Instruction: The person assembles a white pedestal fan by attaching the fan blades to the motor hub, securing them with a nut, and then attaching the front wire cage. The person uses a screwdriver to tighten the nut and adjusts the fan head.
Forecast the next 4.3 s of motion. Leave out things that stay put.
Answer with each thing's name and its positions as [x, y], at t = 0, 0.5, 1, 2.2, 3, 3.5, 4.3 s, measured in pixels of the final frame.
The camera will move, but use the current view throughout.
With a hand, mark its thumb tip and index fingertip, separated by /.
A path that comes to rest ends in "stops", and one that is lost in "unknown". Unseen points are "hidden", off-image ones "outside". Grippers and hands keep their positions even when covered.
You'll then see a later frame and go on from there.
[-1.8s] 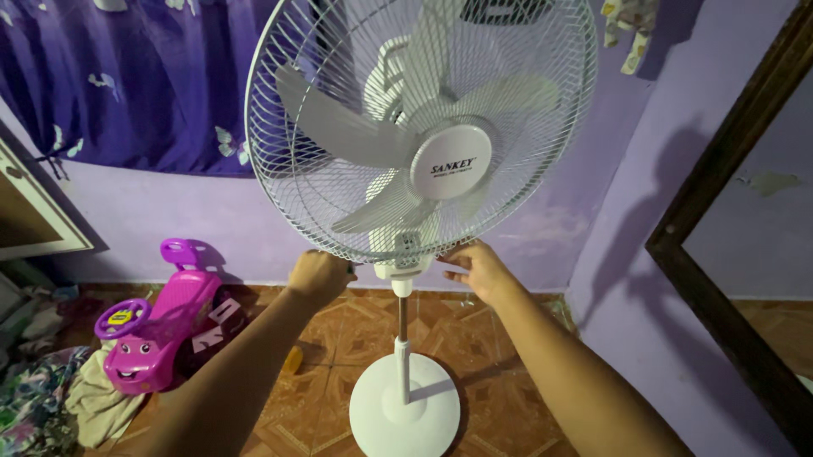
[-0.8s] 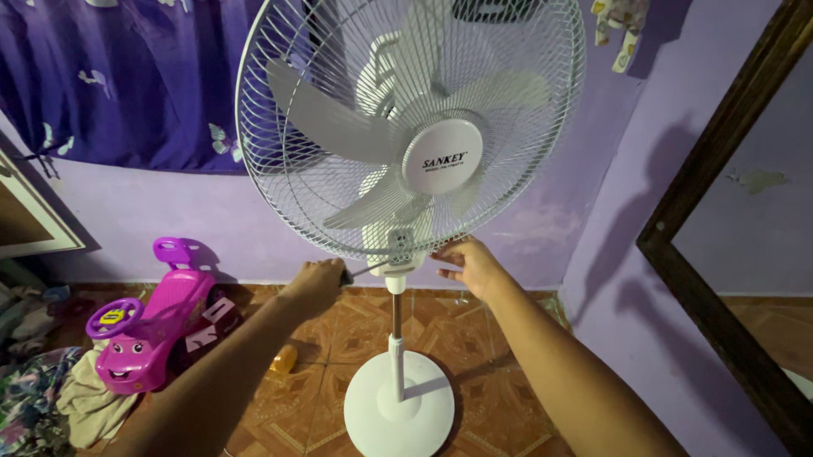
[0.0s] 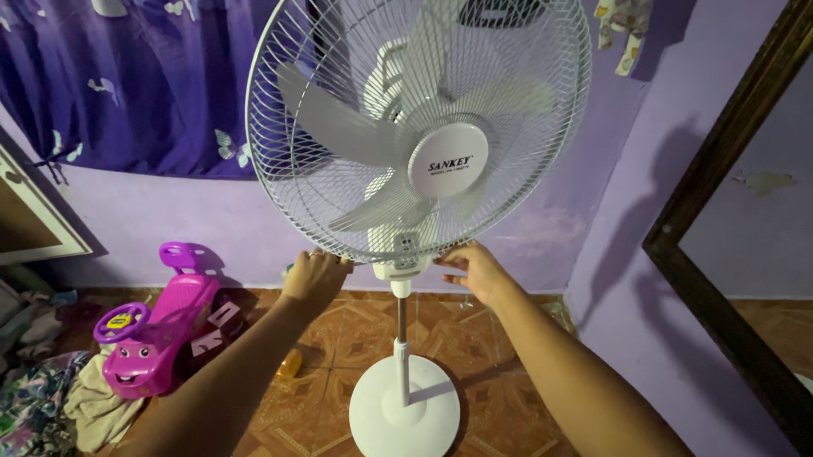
green-handled screwdriver: [346, 261] [349, 269] [357, 267] [301, 296] [315, 257] stops
left hand: [343, 272]/[342, 266] [354, 283]/[338, 273] [357, 280]/[343, 283] [309, 303]/[305, 301] [304, 209]/[309, 220] [311, 216]/[313, 223] [310, 217]/[309, 228]
right hand: [448, 256]/[447, 247] [449, 256]/[446, 250] [450, 253]/[448, 250] [481, 223]/[504, 203] [462, 235]/[486, 217] [387, 272]/[407, 238] [385, 261]/[412, 237]

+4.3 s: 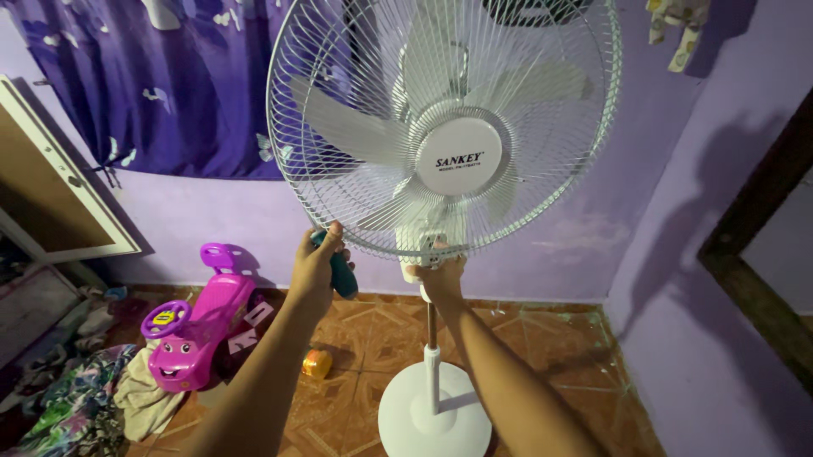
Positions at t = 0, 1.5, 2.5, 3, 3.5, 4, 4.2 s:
green-handled screwdriver: [338, 269] [340, 273] [365, 361] [383, 368] [394, 374] stops
left hand: [336, 224]/[335, 234] [333, 227]/[336, 235] [371, 335]/[372, 348] [391, 347]/[391, 362] [401, 351]/[399, 361] stops
right hand: [411, 267]/[438, 243] [451, 270]/[476, 247] [486, 322]/[510, 300] [472, 348]/[490, 328] stops

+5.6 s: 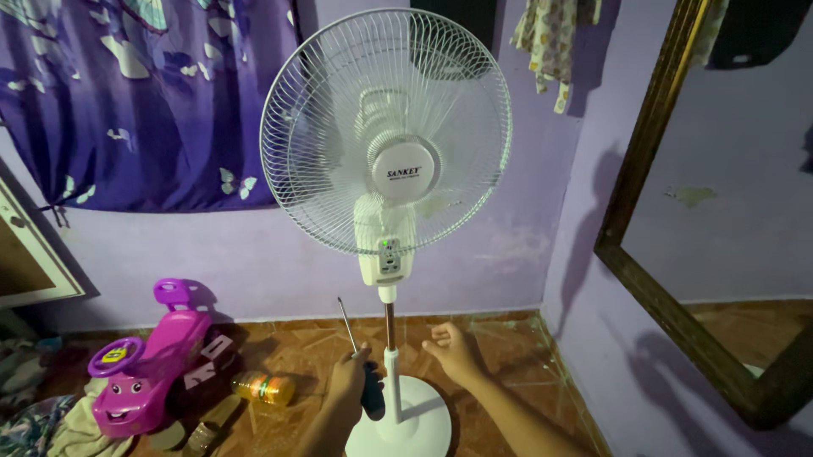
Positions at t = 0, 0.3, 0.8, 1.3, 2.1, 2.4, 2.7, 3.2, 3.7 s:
green-handled screwdriver: [362, 366] [368, 367] [365, 353] [346, 332] [341, 331] stops
left hand: [366, 346]/[369, 356] [370, 349]/[374, 356] [367, 333]/[373, 342] [345, 313]/[352, 320] [340, 312]/[346, 320] stops
right hand: [425, 343]/[436, 333] [428, 348]/[438, 340] [415, 307]/[425, 304] [393, 270]/[406, 254] [386, 258]/[410, 241] [385, 262]/[405, 247] [369, 268]/[390, 259] stops

